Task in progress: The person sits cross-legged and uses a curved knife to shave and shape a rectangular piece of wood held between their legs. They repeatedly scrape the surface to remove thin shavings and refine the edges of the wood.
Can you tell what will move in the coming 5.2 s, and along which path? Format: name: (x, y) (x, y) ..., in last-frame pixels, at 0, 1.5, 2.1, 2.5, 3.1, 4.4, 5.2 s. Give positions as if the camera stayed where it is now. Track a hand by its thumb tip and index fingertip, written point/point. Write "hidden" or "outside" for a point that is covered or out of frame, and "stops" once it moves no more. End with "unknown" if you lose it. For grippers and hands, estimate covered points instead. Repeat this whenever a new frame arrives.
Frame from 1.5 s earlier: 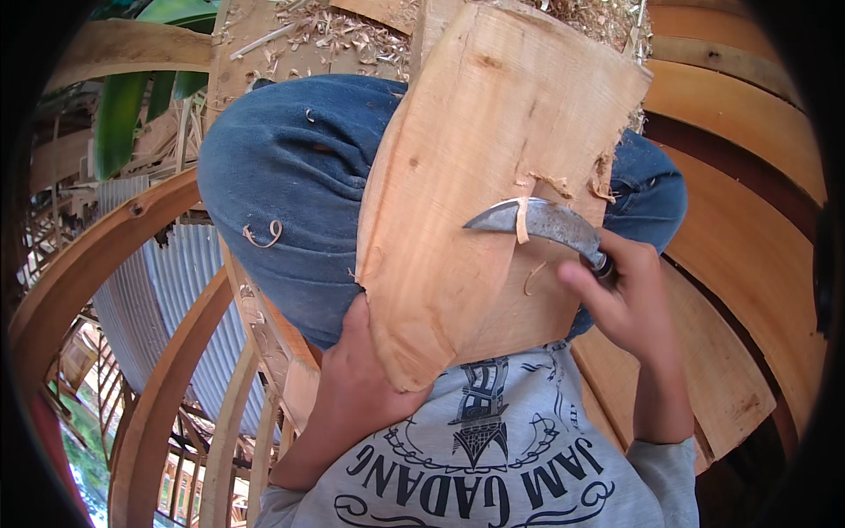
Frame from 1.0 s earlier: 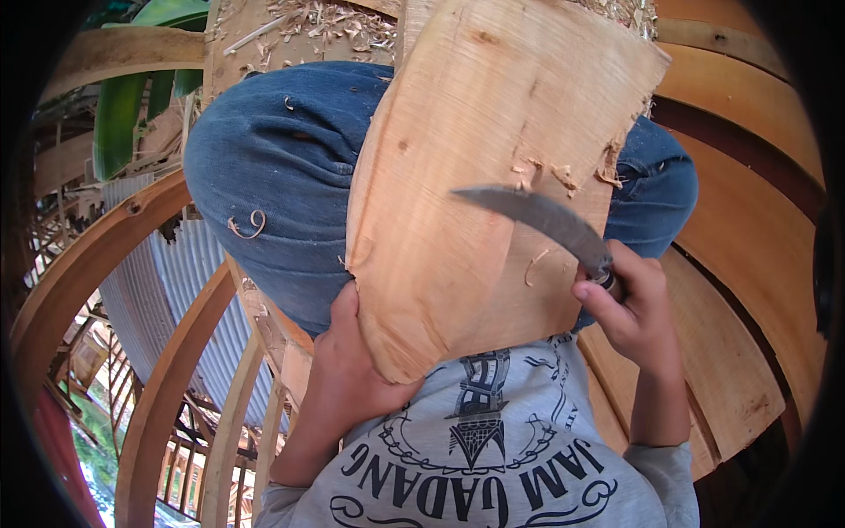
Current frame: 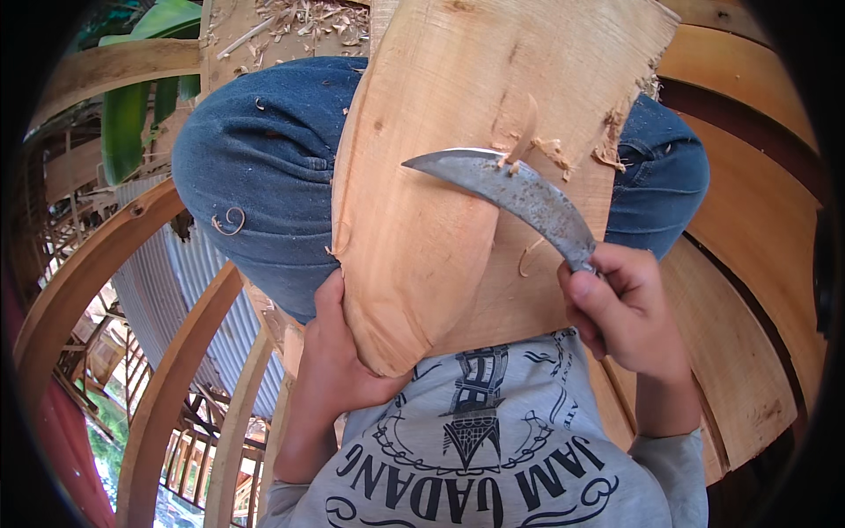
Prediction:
curved knife: (544, 209) (532, 267) (567, 201) (584, 175) (578, 221) (560, 226) (551, 221)
carved wooden plank: (462, 132) (451, 132) (461, 121) (468, 135) (472, 145) (452, 126) (446, 105)
left hand: (402, 366)/(348, 263) (394, 383)/(347, 271) (415, 365)/(354, 261) (424, 360)/(357, 265) (417, 373)/(353, 275) (399, 385)/(347, 282) (395, 391)/(340, 285)
right hand: (568, 279)/(566, 296) (546, 307)/(575, 300) (555, 226)/(629, 228) (584, 202)/(627, 213) (582, 306)/(589, 306) (569, 355)/(555, 329) (554, 333)/(554, 313)

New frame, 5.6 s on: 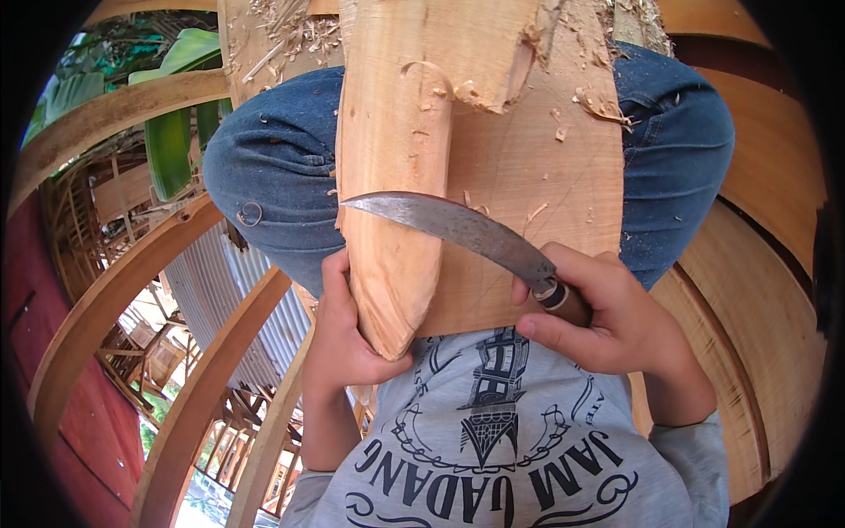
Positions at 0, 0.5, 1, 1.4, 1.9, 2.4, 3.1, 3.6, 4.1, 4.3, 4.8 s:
curved knife: (495, 242) (484, 256) (513, 147) (501, 173) (499, 211) (489, 215) (505, 110) (525, 109) (480, 179) (475, 176) (479, 121)
carved wooden plank: (416, 92) (420, 96) (428, 83) (408, 89) (415, 94) (423, 95) (426, 93) (439, 98) (435, 95) (432, 98) (412, 93)
left hand: (411, 345)/(367, 243) (412, 343)/(373, 242) (415, 337)/(371, 233) (396, 347)/(371, 239) (400, 347)/(373, 238) (406, 344)/(372, 233) (423, 329)/(380, 224) (423, 320)/(384, 226) (416, 325)/(384, 229) (414, 326)/(383, 231) (408, 324)/(380, 227)
right hand: (529, 317)/(529, 291) (530, 307)/(529, 266) (542, 263)/(547, 199) (533, 247)/(541, 206) (533, 272)/(545, 247) (506, 249)/(557, 241) (499, 126)/(588, 126) (512, 122)/(583, 116) (548, 253)/(537, 230) (534, 246)/(517, 219) (521, 177)/(527, 140)

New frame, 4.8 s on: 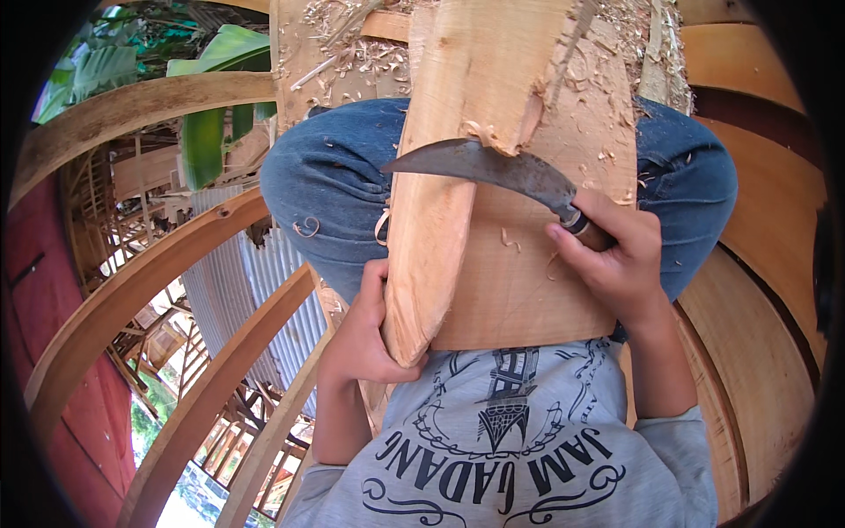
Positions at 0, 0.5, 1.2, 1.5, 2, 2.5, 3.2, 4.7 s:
curved knife: (522, 174) (519, 182) (515, 190) (518, 182) (488, 272) (527, 181) (518, 174) (508, 171)
right hand: (555, 235)/(566, 199) (563, 243)/(561, 233) (553, 258)/(552, 245) (560, 249)/(559, 243) (546, 289)/(550, 276) (565, 244)/(574, 225) (547, 245)/(559, 228) (519, 252)/(532, 243)

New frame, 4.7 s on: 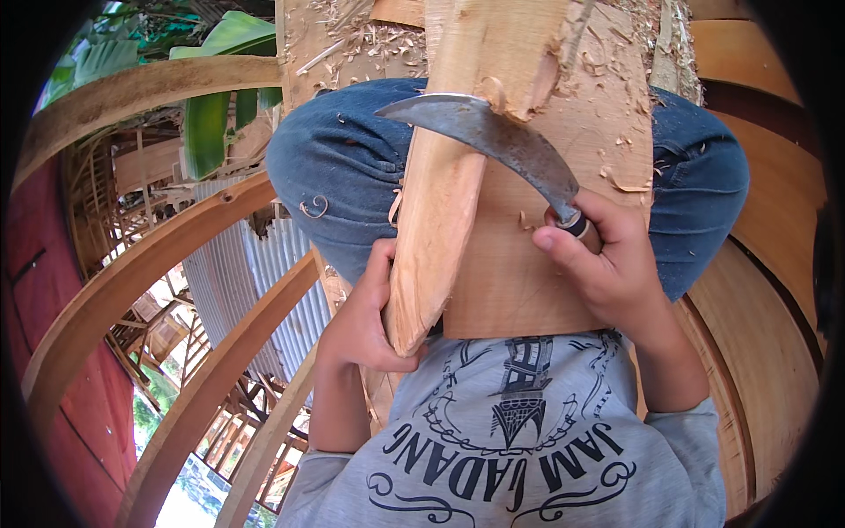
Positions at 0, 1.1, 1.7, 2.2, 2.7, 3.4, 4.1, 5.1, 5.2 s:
curved knife: (524, 152) (648, 136) outside (649, 11) (723, 42) (737, 65) (714, 52) (636, 202) (646, 202)
carved wooden plank: (465, 103) (481, 122) (472, 110) (452, 99) (533, 65) (621, 122) (610, 153) (603, 156) (605, 162)
left hand: (421, 354)/(420, 248) (435, 345)/(429, 241) (443, 334)/(430, 232) (446, 332)/(385, 238) (531, 274)/(440, 138) (555, 288)/(550, 217) (593, 270)/(596, 153) (578, 253)/(559, 139) (583, 251)/(561, 141)
right hand: (536, 236)/(548, 227) (619, 176)/(638, 193) (626, 13)/(620, 14) (632, 27)/(626, 39) (721, 41)/(697, 65) (710, 72)/(670, 47) (674, 54)/(644, 55) (621, 224)/(672, 206) (630, 220)/(683, 205)

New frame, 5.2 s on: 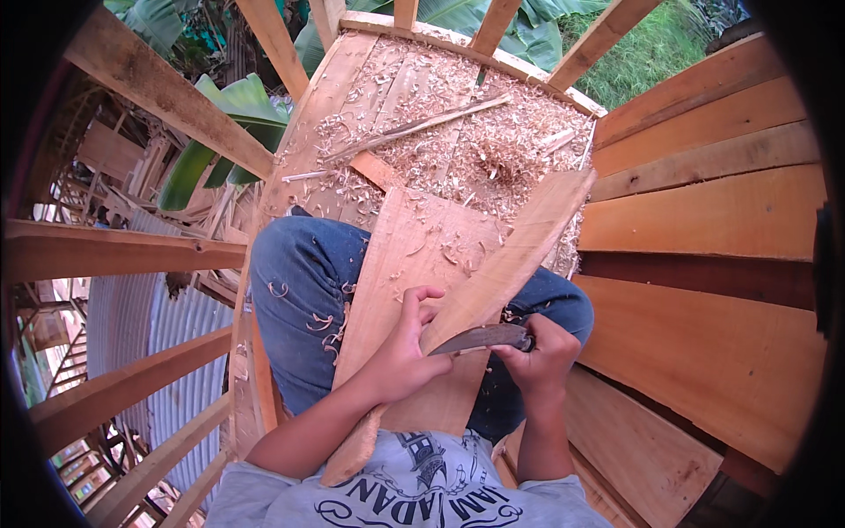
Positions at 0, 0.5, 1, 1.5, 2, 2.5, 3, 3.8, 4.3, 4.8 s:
curved knife: (495, 335) (505, 326) (662, 271) (491, 347) (507, 339) (595, 313) (527, 320) (551, 294) (603, 290) (587, 275)
carved wooden plank: (469, 308) (469, 311) (466, 317) (464, 308) (466, 311) (470, 314) (469, 310) (473, 308) (461, 299) (458, 282)
left hand: (445, 362)/(443, 292) (451, 362)/(444, 293) (443, 371)/(439, 302) (449, 363)/(435, 296) (459, 359)/(439, 299) (454, 370)/(439, 300) (454, 369)/(440, 303) (456, 369)/(439, 305) (444, 351)/(415, 273) (427, 349)/(403, 245)
right hand: (479, 344)/(527, 339) (489, 334)/(540, 332) (641, 275)/(613, 304) (480, 359)/(516, 363) (499, 353)/(546, 359) (589, 323)/(599, 344) (520, 333)/(554, 350) (564, 287)/(580, 314) (597, 301)/(564, 310) (558, 275)/(551, 296)

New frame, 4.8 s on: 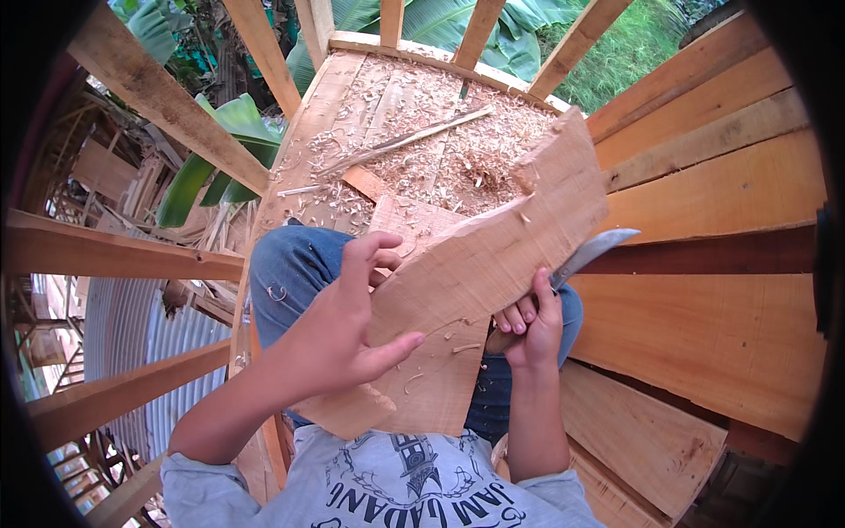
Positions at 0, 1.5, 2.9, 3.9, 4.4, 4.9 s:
curved knife: (570, 267) (559, 271) (496, 315) (500, 305) (498, 325) (479, 309)
carved wooden plank: (446, 277) (426, 301) (392, 189) (381, 241) (401, 335) (415, 356)
left hand: (419, 339)/(393, 241) (282, 369)/(278, 344) (270, 86)/(251, 61) (345, 340)/(396, 253) (373, 401)/(392, 325) (387, 414)/(400, 357)
right hand: (542, 269)/(537, 290) (584, 266)/(549, 266) (485, 365)/(469, 314) (466, 338)/(467, 300) (503, 342)/(487, 362) (475, 327)/(487, 340)

